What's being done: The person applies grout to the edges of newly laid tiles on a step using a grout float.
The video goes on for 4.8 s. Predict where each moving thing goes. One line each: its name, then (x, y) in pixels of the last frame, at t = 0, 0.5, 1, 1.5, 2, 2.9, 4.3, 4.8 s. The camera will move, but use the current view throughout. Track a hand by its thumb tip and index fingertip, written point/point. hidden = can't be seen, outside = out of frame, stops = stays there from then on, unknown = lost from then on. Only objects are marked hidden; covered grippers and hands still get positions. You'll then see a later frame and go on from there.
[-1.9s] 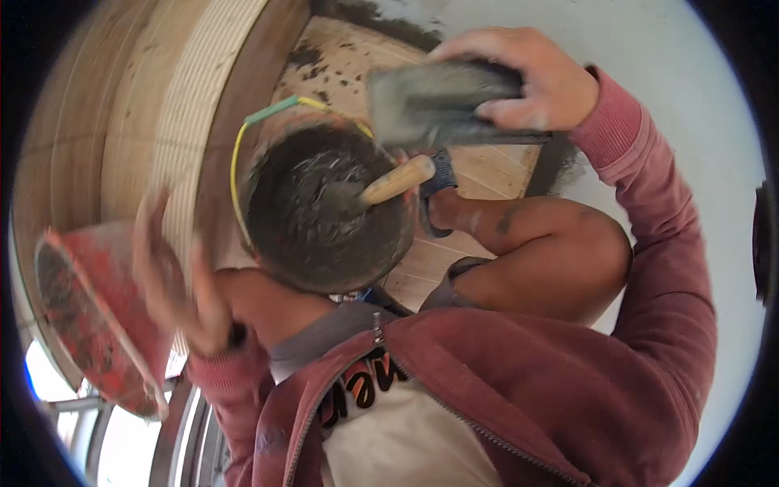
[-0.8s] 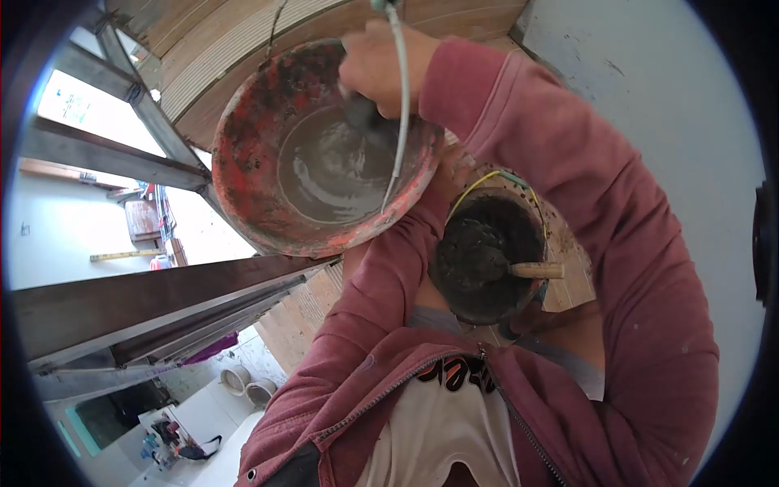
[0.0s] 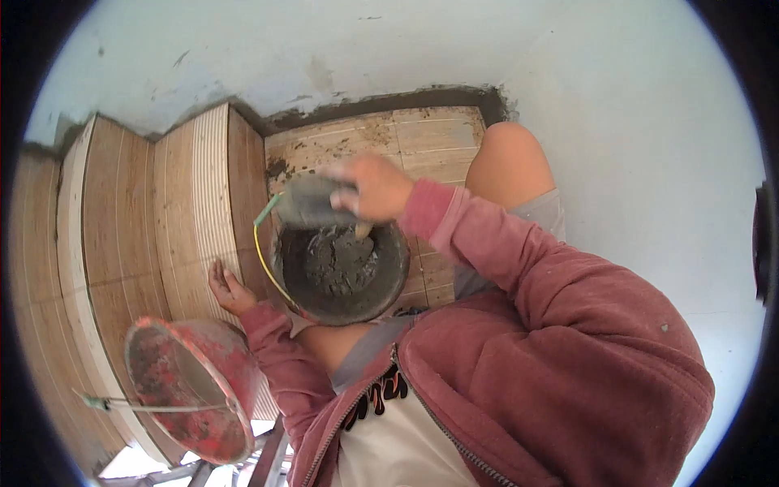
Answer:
gray grout float: (316, 202) (370, 115) (351, 107) (402, 93) (373, 100) (431, 88) (396, 100) (381, 101)
left hand: (224, 271)/(213, 262) (225, 235)/(204, 233) (225, 228)/(207, 228) (224, 231)/(206, 230) (220, 235)/(204, 234) unknown
right hand: (343, 196)/(333, 165) (369, 118)/(371, 119) (357, 108)/(371, 117) (394, 95)/(405, 108) (380, 98)/(393, 110) (427, 90)/(437, 104) (400, 99)/(410, 111) (393, 99)/(403, 112)

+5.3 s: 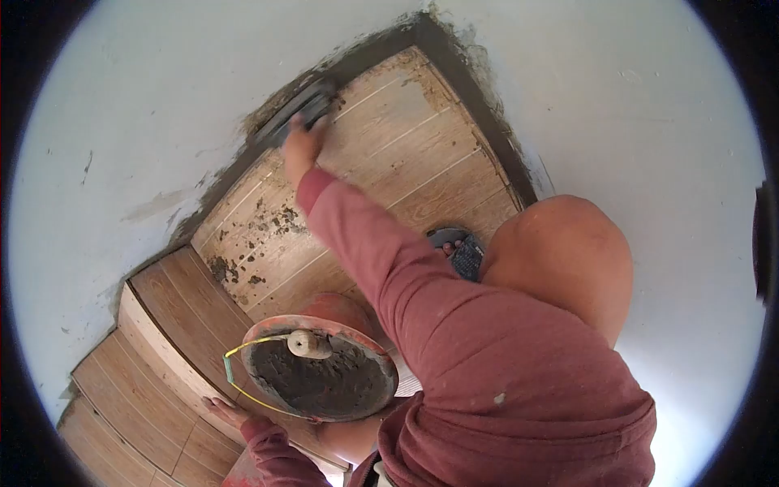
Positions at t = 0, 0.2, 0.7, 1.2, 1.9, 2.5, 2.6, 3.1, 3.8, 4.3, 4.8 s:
gray grout float: (296, 112) (332, 70) (379, 46) (355, 72) (380, 54) (366, 73) (377, 73) (257, 172) (366, 69) (390, 77) (264, 156)
right hand: (304, 109)/(329, 108) (338, 77)/(363, 78) (376, 53)/(404, 55) (363, 68)/(384, 69) (381, 58)/(404, 61) (374, 71)/(395, 69) (383, 72)/(405, 72) (267, 169)/(296, 151) (364, 74)/(379, 74) (391, 82)/(408, 82) (276, 158)/(305, 142)

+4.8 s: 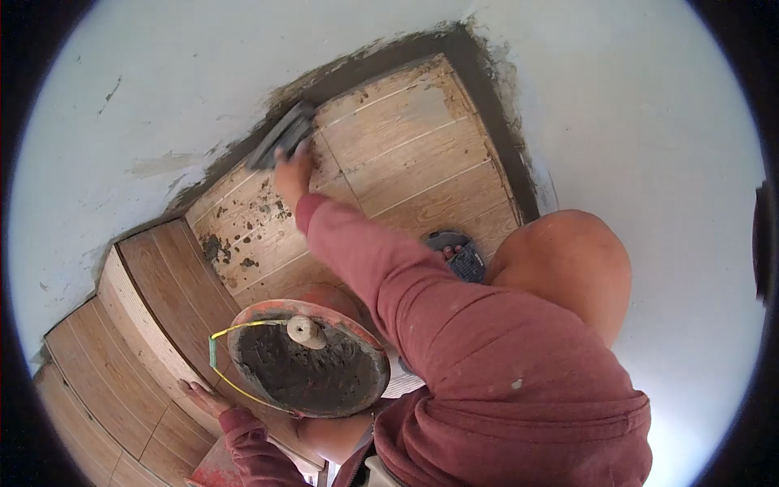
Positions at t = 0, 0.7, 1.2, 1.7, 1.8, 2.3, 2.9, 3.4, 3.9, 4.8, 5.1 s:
gray grout float: (281, 135) (260, 145) (241, 146) (288, 118) (331, 94) (326, 101) (168, 256) (147, 246) (160, 225) (178, 198) (200, 207)
right hand: (293, 139)/(324, 128) (255, 153)/(282, 143) (244, 151)/(274, 143) (281, 123)/(310, 118) (319, 105)/(339, 104) (329, 99)/(349, 96) (179, 240)/(187, 239) (156, 242)/(142, 236) (197, 227)/(198, 218) (208, 214)/(207, 206) (195, 224)/(193, 216)

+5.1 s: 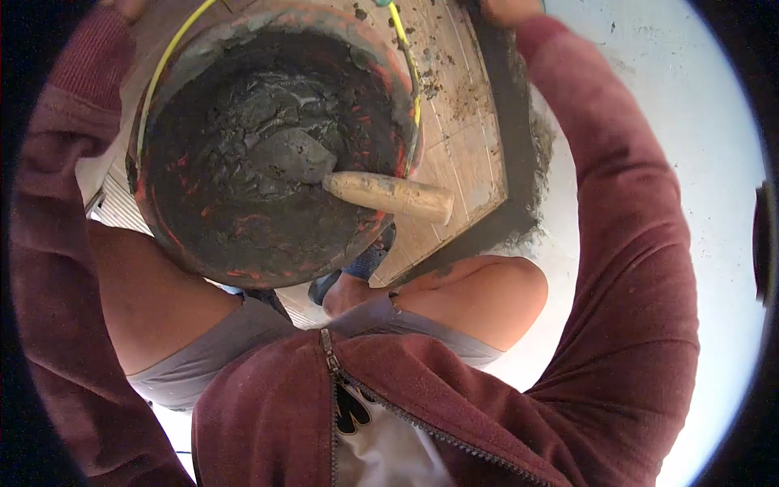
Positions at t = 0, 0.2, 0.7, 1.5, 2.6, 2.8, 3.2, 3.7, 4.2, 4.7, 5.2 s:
gray grout float: (493, 15) (473, 21) (532, 74) (539, 81) (686, 219) (644, 245) (675, 430) (269, 279) (240, 186) (232, 199) (268, 239)
right hand: outside/(489, 3) (478, 17)/(486, 19) (501, 84)/(505, 81) (511, 85)/(500, 79) (701, 201)/(722, 174) (658, 267)/(685, 233) unknown

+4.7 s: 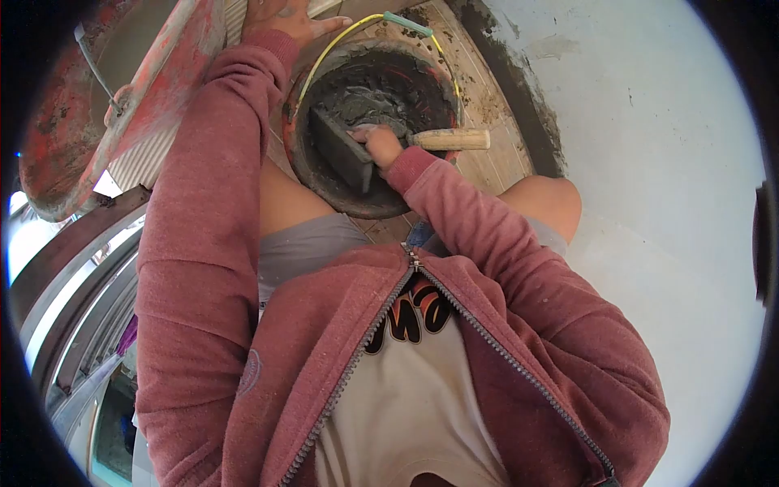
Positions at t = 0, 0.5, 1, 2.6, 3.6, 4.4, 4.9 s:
gray grout float: (342, 149) (377, 153) (637, 180) (533, 171) (504, 116) (516, 142) (495, 88)
left hand: (353, 19)/outside (346, 21)/outside (346, 8)/outside outside outside outside outside
right hand: (351, 134)/(346, 133) (401, 138)/(385, 143) (634, 169)/(627, 153) (531, 172)/(529, 168) (506, 126)/(506, 125) (518, 152)/(516, 150) (502, 100)/(496, 95)

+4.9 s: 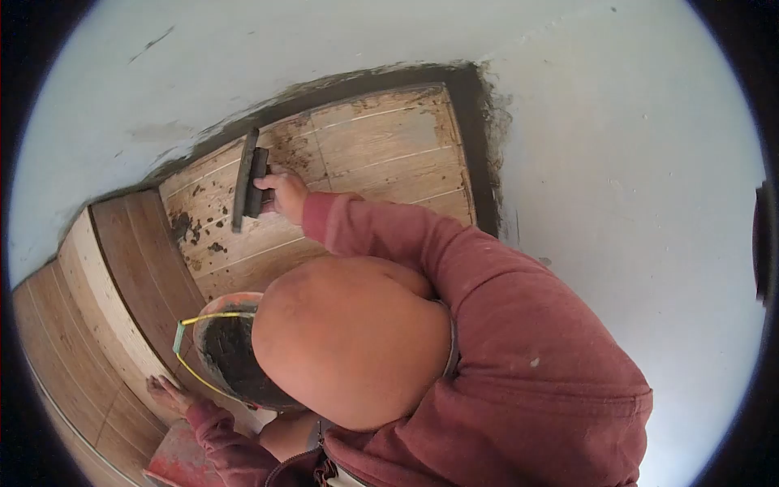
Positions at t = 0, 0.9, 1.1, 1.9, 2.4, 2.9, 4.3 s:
gray grout float: (250, 179) (276, 366) (279, 364) (184, 262) (396, 121) (307, 155) (338, 138)
right hand: (266, 172)/(263, 170) (265, 360)/(270, 355) (270, 359)/(270, 349) (178, 254)/(188, 263) (413, 123)/(400, 116) (324, 147)/(323, 147) (352, 136)/(345, 134)

